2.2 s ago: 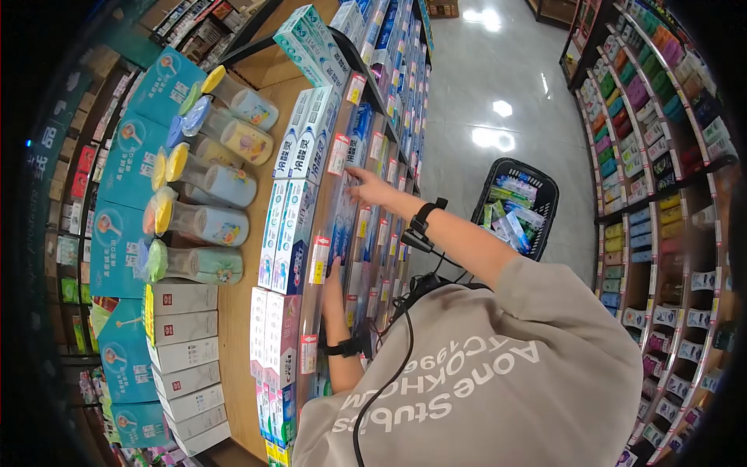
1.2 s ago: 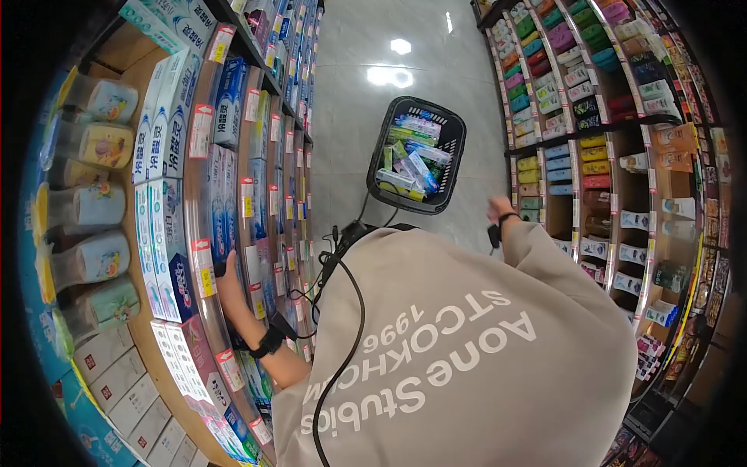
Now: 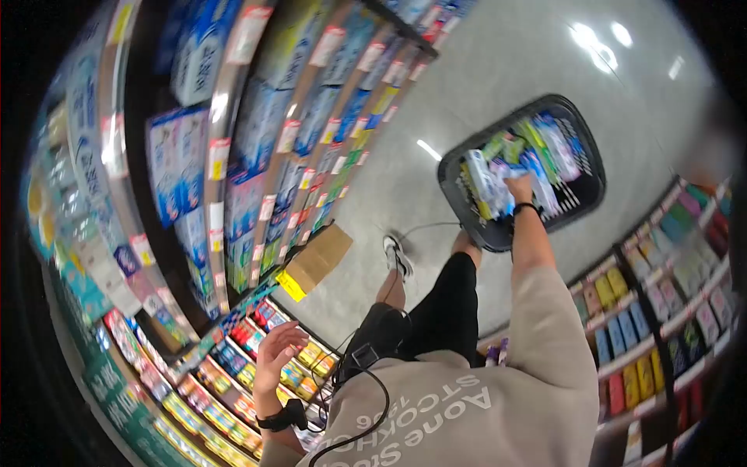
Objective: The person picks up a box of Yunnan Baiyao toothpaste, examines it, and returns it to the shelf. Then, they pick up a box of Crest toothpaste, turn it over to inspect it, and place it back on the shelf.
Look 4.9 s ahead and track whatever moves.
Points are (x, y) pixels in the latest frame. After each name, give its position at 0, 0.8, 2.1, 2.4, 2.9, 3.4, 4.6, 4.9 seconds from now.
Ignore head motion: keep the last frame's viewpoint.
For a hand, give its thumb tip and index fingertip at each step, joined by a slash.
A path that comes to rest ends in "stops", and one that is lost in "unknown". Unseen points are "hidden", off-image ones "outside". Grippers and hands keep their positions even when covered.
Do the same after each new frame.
blue and white Crest toothpaste box: (509, 187) (452, 328) (245, 418) (222, 419) (197, 420) (198, 418) (190, 398) (187, 396)
left hand: (294, 350)/(296, 324) (323, 393)/(319, 382) (235, 406)/(232, 394) (218, 399)/(214, 385) (192, 395)/(183, 380) (192, 393)/(185, 380) (187, 380)/(172, 372) (184, 379)/(170, 372)
right hand: (502, 178)/(524, 173) (501, 257)/(528, 249) (266, 408)/(267, 390) (250, 424)/(243, 394) (225, 430)/(216, 419) (230, 427)/(226, 416) (220, 417)/(211, 399) (216, 416)/(210, 392)

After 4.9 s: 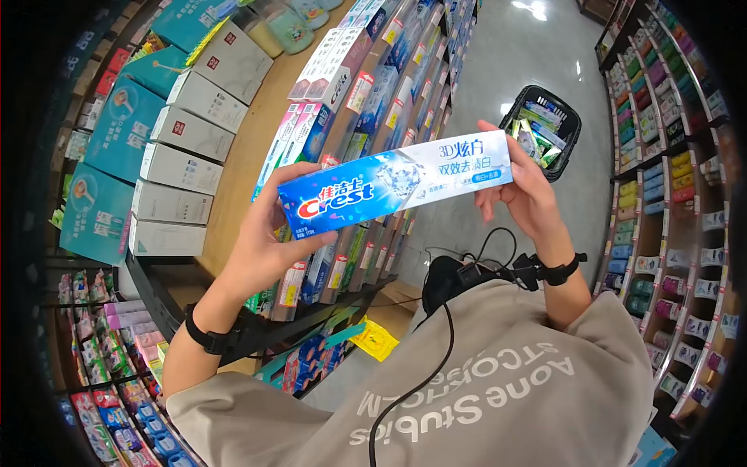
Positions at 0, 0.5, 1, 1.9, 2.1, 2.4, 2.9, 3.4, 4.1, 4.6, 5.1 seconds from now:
blue and white Crest toothpaste box: (397, 183) (393, 183) (386, 179) (353, 252) (354, 255) (389, 278) (416, 326) (407, 332) (404, 308) (420, 246) (426, 220)
left hand: (332, 237)/(317, 172) (328, 232)/(315, 167) (327, 227)/(313, 166) (352, 290)/(334, 222) (362, 296)/(344, 227) (362, 310)/(355, 251) (364, 310)/(379, 254) (363, 318)/(372, 287) (359, 316)/(384, 260) (352, 272)/(358, 232) (356, 297)/(361, 216)
right hand: (517, 166)/(481, 130) (513, 172)/(479, 132) (506, 161)/(471, 127) (378, 286)/(353, 216) (378, 277)/(355, 219) (410, 288)/(369, 242) (450, 312)/(371, 294) (430, 339)/(357, 302) (431, 325)/(364, 271) (483, 272)/(444, 193) (499, 229)/(458, 146)

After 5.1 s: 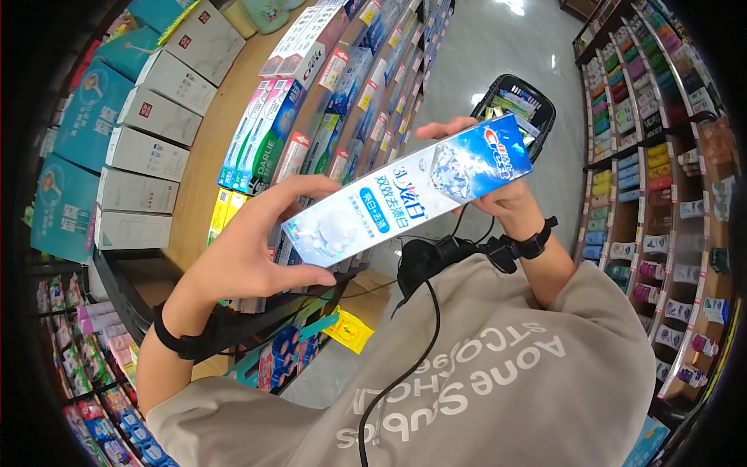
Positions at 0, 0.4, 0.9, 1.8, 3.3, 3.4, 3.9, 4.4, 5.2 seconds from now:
blue and white Crest toothpaste box: (409, 190) (400, 186) (398, 197) (402, 159) (354, 192) (364, 200) (404, 216) (379, 186) (382, 182)
left hand: (331, 279)/(336, 188) (354, 287)/(354, 190) (344, 282)/(395, 270) (354, 278)/(341, 192) (343, 277)/(347, 252) (335, 262)/(347, 244) (307, 241)/(315, 196) (291, 232)/(291, 181) (288, 230)/(290, 179)
right hand: (488, 200)/(440, 116) (477, 144)/(423, 107) (440, 124)/(400, 103) (471, 139)/(424, 79) (377, 256)/(343, 167) (385, 255)/(351, 175) (541, 199)/(420, 155) (434, 217)/(413, 140) (432, 208)/(411, 140)

